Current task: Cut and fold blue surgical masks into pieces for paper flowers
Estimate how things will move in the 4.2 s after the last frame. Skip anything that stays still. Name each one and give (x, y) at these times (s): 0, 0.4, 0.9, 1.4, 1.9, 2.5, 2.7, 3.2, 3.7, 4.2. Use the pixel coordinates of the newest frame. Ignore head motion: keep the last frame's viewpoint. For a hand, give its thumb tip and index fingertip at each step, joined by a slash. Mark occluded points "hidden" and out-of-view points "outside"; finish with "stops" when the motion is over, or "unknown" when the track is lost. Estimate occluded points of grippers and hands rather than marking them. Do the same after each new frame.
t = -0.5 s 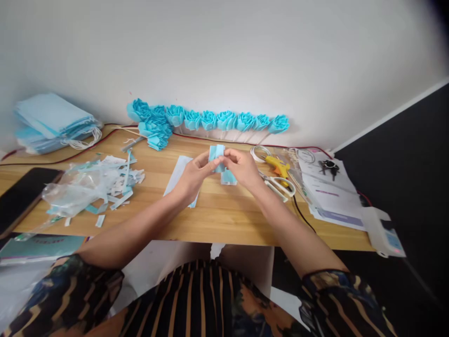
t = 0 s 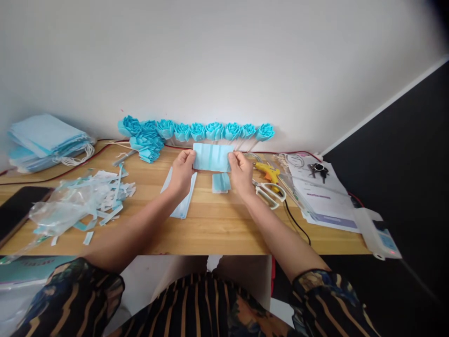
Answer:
light blue mask fabric piece: (213, 157) (211, 163) (210, 170) (210, 170) (218, 163) (203, 167) (205, 172) (210, 174) (210, 171) (211, 170)
left hand: (195, 151)/(194, 157) (196, 157)/(196, 163) (199, 158)/(197, 173) (197, 157)/(194, 172) (191, 155)/(196, 163) (204, 164)/(206, 168) (209, 169)/(211, 174) (208, 165)/(215, 172) (208, 165)/(207, 170) (206, 165)/(206, 172)
right hand: (232, 152)/(231, 163) (229, 158)/(227, 165) (225, 162)/(225, 171) (227, 162)/(225, 171) (235, 158)/(234, 166) (210, 176)/(202, 175) (212, 172)/(209, 173) (216, 169)/(213, 166) (216, 168)/(217, 157) (219, 166)/(217, 168)

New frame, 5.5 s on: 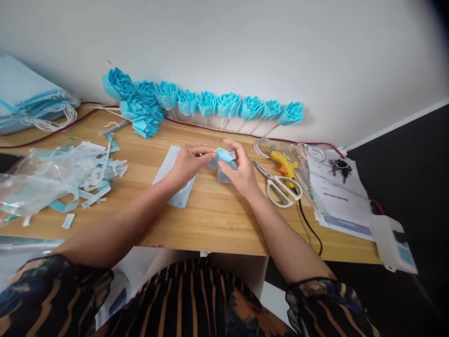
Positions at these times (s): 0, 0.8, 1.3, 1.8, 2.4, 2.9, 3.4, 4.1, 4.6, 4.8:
light blue mask fabric piece: (224, 157) (219, 156) (218, 154) (215, 154) (219, 155) (219, 161) (222, 166) (223, 160) (219, 165) (221, 164)
left hand: (218, 155)/(219, 157) (215, 151)/(214, 154) (216, 152)/(216, 154) (214, 150)/(211, 154) (218, 154)/(214, 157) (222, 156)/(221, 162) (229, 161)/(222, 170) (222, 151)/(223, 160) (226, 169)/(221, 175) (226, 165)/(224, 172)
right hand: (219, 162)/(224, 142) (227, 159)/(228, 140) (221, 159)/(223, 140) (221, 160)/(222, 142) (218, 158)/(221, 147) (226, 153)/(225, 157) (225, 152)/(226, 161) (235, 146)/(233, 161) (221, 157)/(222, 164) (225, 154)/(221, 156)

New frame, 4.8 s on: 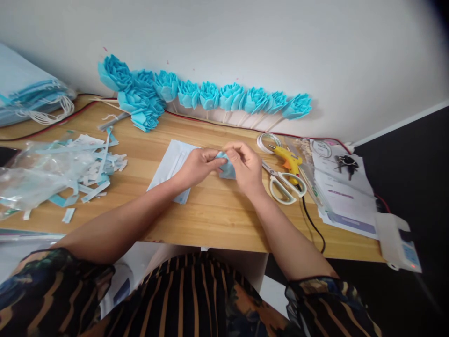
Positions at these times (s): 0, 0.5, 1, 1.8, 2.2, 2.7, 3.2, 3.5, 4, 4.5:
light blue mask fabric piece: (223, 159) (219, 147) (214, 144) (219, 151) (212, 139) (213, 145) (208, 141) (207, 140) (213, 146) (216, 150)
left hand: (228, 161)/(226, 167) (222, 147)/(224, 147) (217, 142)/(217, 145) (223, 149)/(222, 148) (214, 138)/(214, 137) (216, 141)/(217, 143) (210, 137)/(210, 137) (209, 137)/(210, 138) (219, 143)/(219, 144) (221, 147)/(221, 147)
right hand: (227, 149)/(223, 151) (220, 154)/(222, 156) (224, 152)/(224, 154) (228, 147)/(227, 153) (218, 155)/(217, 147) (217, 161)/(218, 166) (271, 177)/(266, 170) (277, 186)/(276, 176) (233, 164)/(234, 160) (227, 153)/(227, 159)

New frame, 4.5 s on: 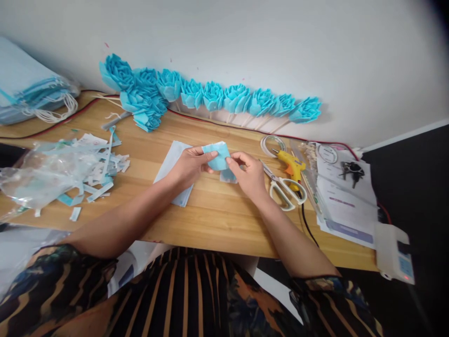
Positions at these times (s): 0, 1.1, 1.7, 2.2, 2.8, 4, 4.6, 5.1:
light blue mask fabric piece: (217, 155) (225, 166) (214, 154) (210, 150) (201, 139) stops
white-handled scissors: (280, 186) (280, 186) (280, 186) (277, 186) (259, 191) (234, 180) (232, 177) (230, 180)
left hand: (222, 154)/(222, 153) (233, 168)/(225, 168) (221, 155)/(218, 154) (214, 149)/(212, 148) (204, 138)/(198, 137) (205, 142)/(207, 140) (203, 138)/(201, 136) (206, 139)/(205, 140)
right hand: (228, 159)/(228, 164) (232, 160)/(234, 172) (236, 152)/(237, 161) (278, 193)/(280, 184) (271, 178)/(238, 183) (239, 174)/(218, 177) (243, 170)/(217, 173) (241, 174)/(215, 177)

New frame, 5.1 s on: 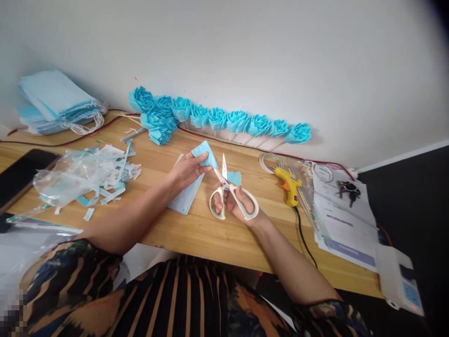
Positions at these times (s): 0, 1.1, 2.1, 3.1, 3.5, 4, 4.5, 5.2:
light blue mask fabric piece: (205, 154) (208, 157) (207, 156) (207, 157) (210, 160) stops
left hand: (210, 154)/(208, 154) (212, 155)/(210, 156) (210, 155)/(210, 154) (211, 156)/(210, 156) (217, 160)/(216, 162) (218, 162)/(218, 164) (219, 160)/(217, 163) (218, 159)/(217, 161)

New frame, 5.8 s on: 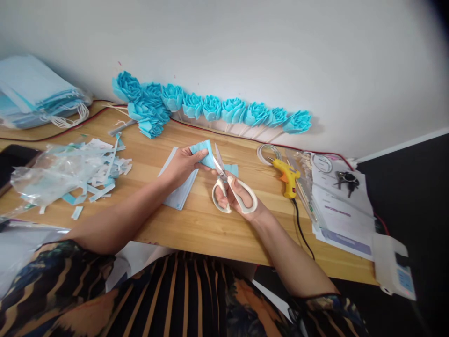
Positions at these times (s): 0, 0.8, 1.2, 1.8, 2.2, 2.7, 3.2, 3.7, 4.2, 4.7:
light blue mask fabric piece: (204, 154) (202, 153) (203, 153) (205, 154) (206, 155) (212, 164) (210, 160) (211, 160) (209, 159) (213, 163)
left hand: (213, 150)/(212, 156) (210, 150)/(210, 154) (211, 151)/(211, 156) (212, 151)/(213, 156) (212, 153)/(214, 157) (221, 163)/(220, 166) (218, 159)/(219, 163) (217, 158)/(217, 162) (215, 158)/(216, 160) (220, 163)/(220, 166)
right hand: (233, 179)/(213, 175) (231, 179)/(213, 167) (231, 179)/(213, 167) (231, 176)/(214, 167) (231, 177)/(213, 167) (233, 175)/(216, 167) (235, 175)/(217, 167) (235, 176)/(219, 166) (234, 176)/(217, 174) (239, 174)/(223, 173)

